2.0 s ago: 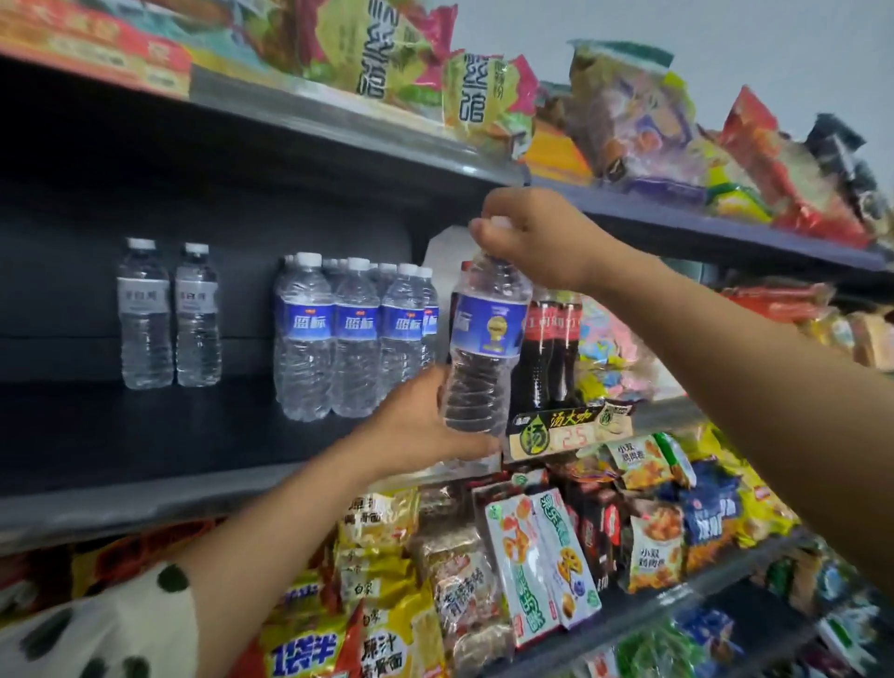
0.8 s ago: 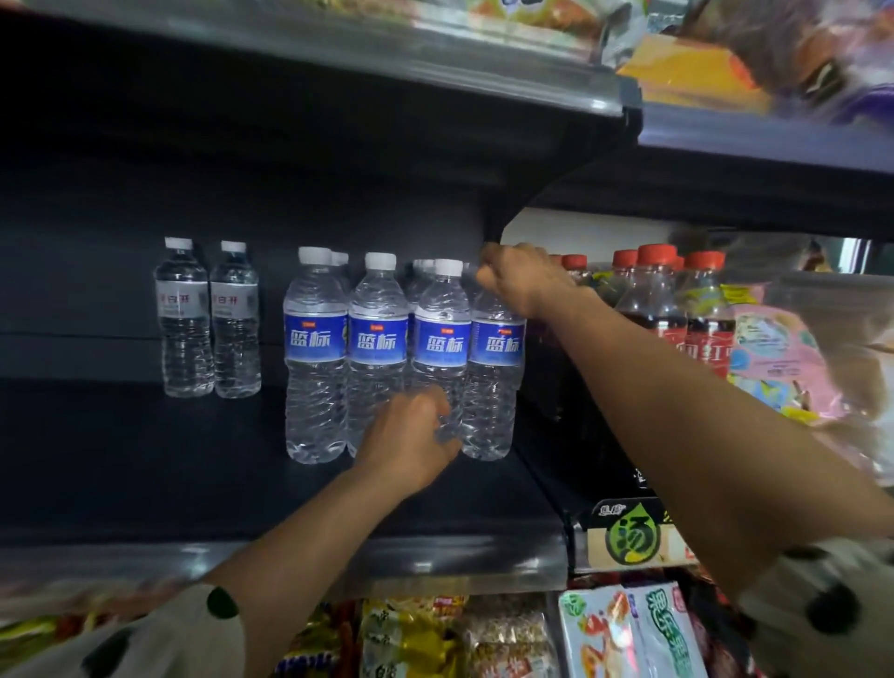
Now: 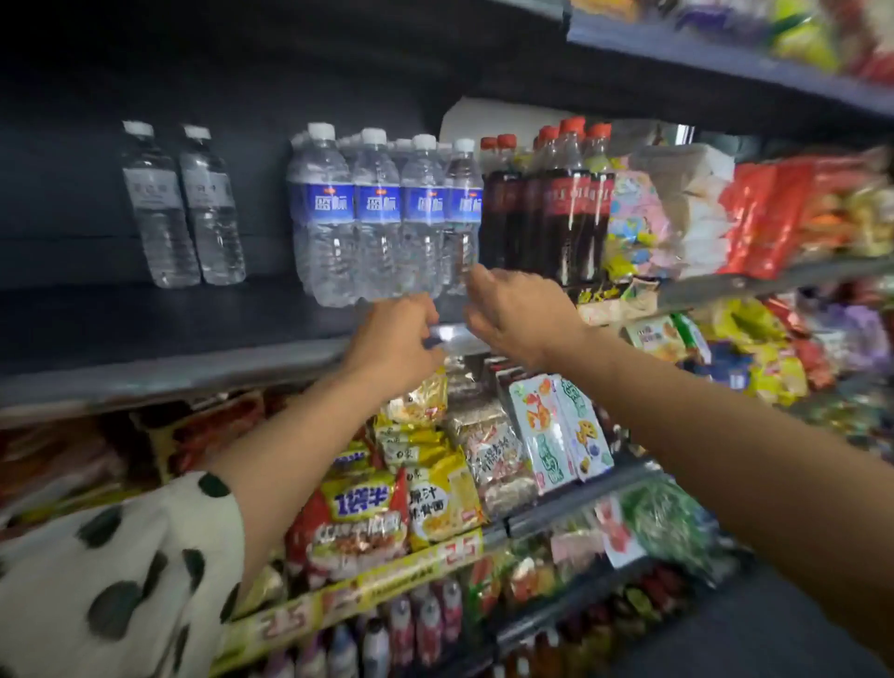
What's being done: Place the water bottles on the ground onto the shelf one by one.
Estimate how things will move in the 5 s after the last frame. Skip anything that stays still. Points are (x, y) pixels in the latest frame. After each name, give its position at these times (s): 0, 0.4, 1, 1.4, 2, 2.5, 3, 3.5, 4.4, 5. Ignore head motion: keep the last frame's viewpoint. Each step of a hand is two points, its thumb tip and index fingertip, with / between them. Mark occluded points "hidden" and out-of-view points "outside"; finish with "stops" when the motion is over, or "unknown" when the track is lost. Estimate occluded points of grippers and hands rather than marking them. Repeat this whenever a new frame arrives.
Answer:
blue-label water bottle: hidden hidden outside outside outside (444, 494) (416, 357) (354, 192) (341, 236) (342, 233)
left hand: (444, 349)/(438, 325) (438, 666)/(438, 645) outside outside outside (447, 610)/(430, 536) (422, 504)/(393, 398) (361, 279)/(338, 222) (358, 299)/(334, 271) (361, 295)/(322, 263)
right hand: (463, 301)/(476, 282) (476, 641)/(480, 602) outside outside outside (441, 427)/(474, 427) (355, 126)/(443, 120) (314, 7)/(359, 36) (304, 111)/(334, 107) (311, 109)/(345, 108)

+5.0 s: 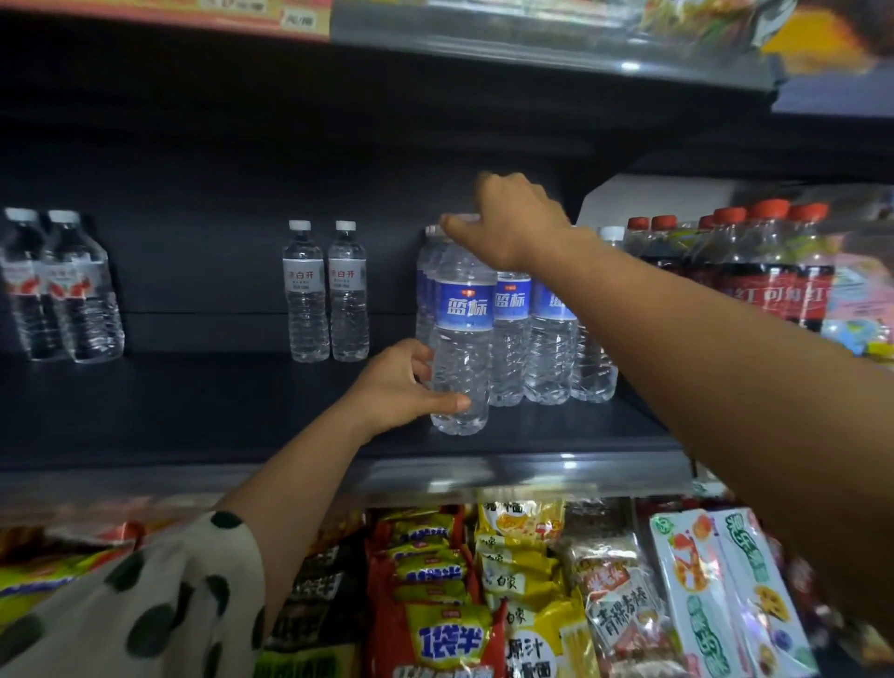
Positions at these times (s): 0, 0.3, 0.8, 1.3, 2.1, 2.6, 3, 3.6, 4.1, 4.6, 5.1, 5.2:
blue-label water bottle: hidden hidden hidden outside outside outside outside hidden outside (669, 339) (536, 333) (533, 331)
left hand: (475, 408)/(438, 362) (420, 464)/(408, 406) outside outside outside outside outside unknown
right hand: (444, 211)/(480, 205) (490, 382)/(510, 352) outside outside outside outside outside unknown

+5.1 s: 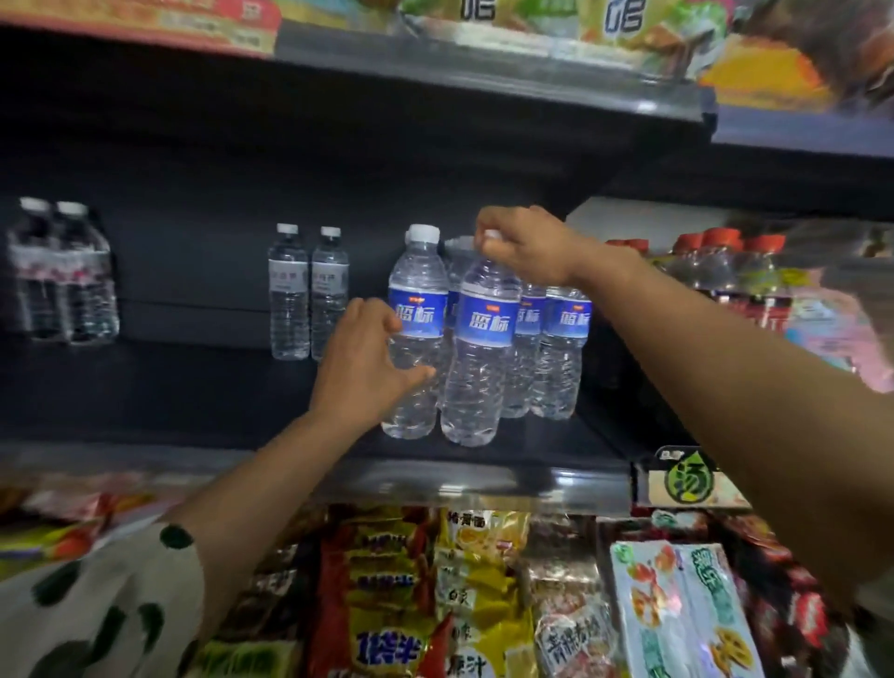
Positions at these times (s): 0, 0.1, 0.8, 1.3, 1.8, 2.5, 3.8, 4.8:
blue-label water bottle: (482, 343) (478, 341) (476, 341) (477, 338) (474, 326) stops
blue-label water bottle: hidden hidden hidden hidden hidden hidden outside (367, 655)
left hand: (432, 370)/(398, 332) (432, 380)/(389, 330) (432, 392)/(407, 341) (430, 394)/(406, 340) (411, 404)/(390, 322) outside outside outside/(407, 664)
right hand: (479, 241)/(484, 248) (474, 242)/(477, 250) (467, 242)/(479, 245) (465, 239)/(482, 240) (478, 293)/(503, 250) outside outside (351, 405)/(406, 424)

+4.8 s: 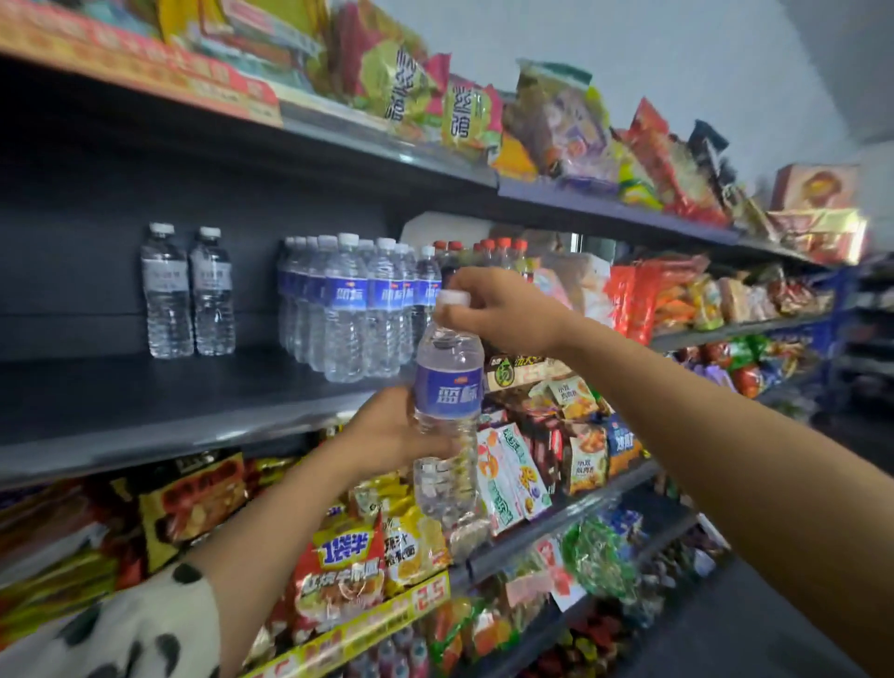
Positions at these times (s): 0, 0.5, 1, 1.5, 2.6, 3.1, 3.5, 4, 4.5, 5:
blue-label water bottle: (448, 405) (435, 301) (406, 310) (408, 308) hidden hidden hidden hidden (420, 305) (420, 305)
blue-label water bottle: hidden hidden hidden hidden hidden outside outside outside (455, 446) (490, 362)
left hand: (452, 453)/(454, 415) (436, 316)/(432, 299) (400, 316)/(399, 303) (404, 319)/(401, 303) outside outside outside outside (472, 516)/(435, 470) (515, 430)/(485, 391)
right hand: (434, 311)/(454, 315) (435, 229)/(448, 233) (407, 245)/(423, 254) (419, 250)/(424, 239) outside outside outside (434, 666)/(417, 647) (441, 373)/(477, 373) (484, 280)/(487, 277)

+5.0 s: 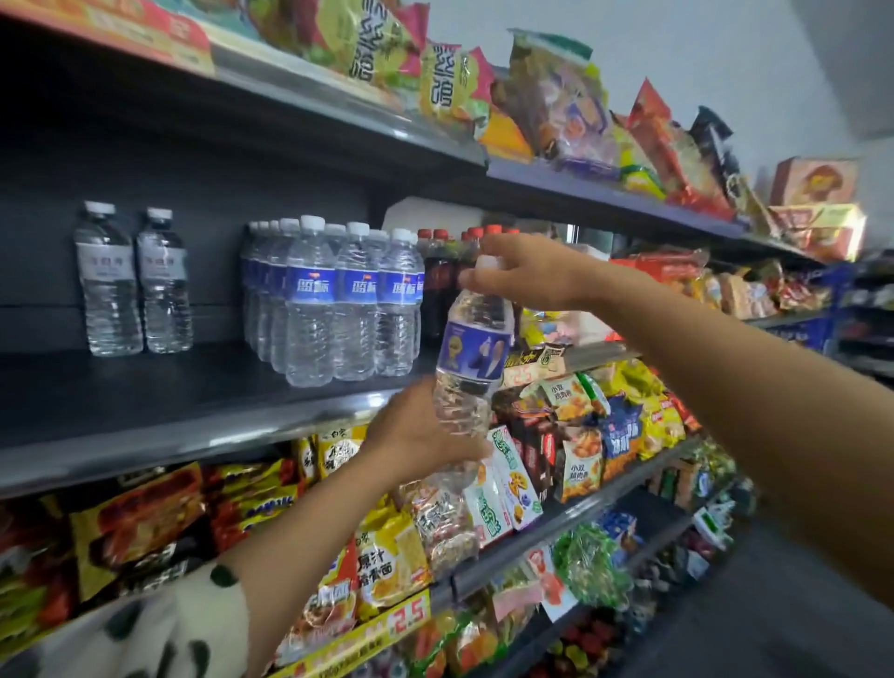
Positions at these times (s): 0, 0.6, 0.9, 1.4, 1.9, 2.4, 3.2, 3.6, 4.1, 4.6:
blue-label water bottle: (471, 370) (466, 294) (448, 300) (430, 302) (434, 303) (429, 303) (431, 303) (430, 323) stops
left hand: (500, 452)/(465, 403) (486, 339)/(443, 305) (457, 340)/(434, 327) (434, 352)/(425, 349) (377, 328)/(368, 319) (326, 340)/(303, 323) (324, 364)/(303, 342) (326, 388)/(310, 354) outside outside
right hand: (464, 272)/(469, 268) (461, 215)/(469, 217) (443, 231)/(441, 232) (422, 240)/(423, 247) (431, 253)/(438, 240) (423, 255)/(433, 248) (438, 307)/(444, 299) (428, 360)/(433, 334) outside/(368, 644) outside

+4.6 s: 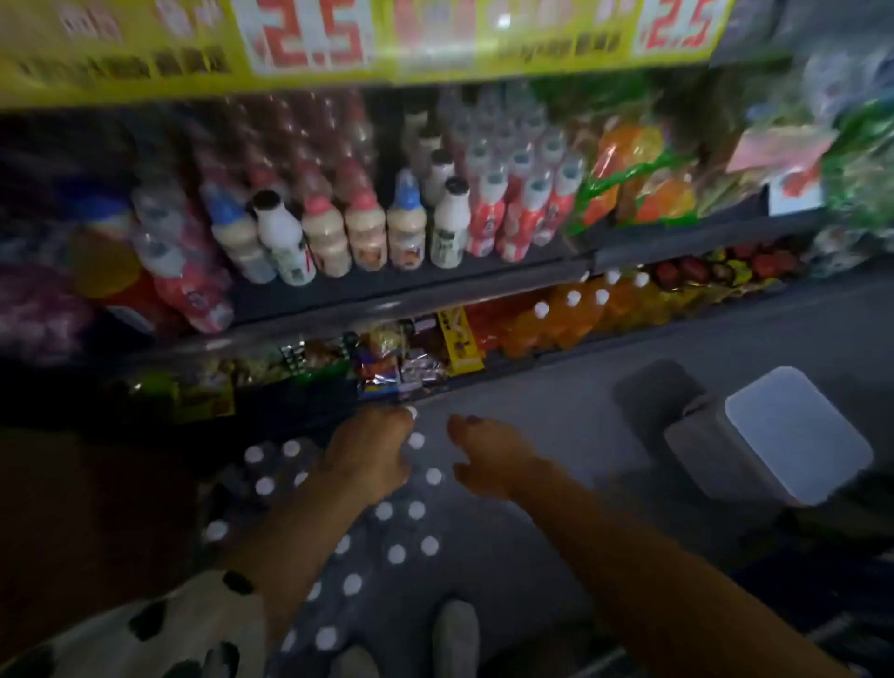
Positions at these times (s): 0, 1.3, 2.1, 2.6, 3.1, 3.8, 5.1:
left hand: (408, 455)/(405, 442) (625, 213)/(626, 132) unknown
right hand: (457, 460)/(453, 421) (680, 55)/(657, 31) unknown

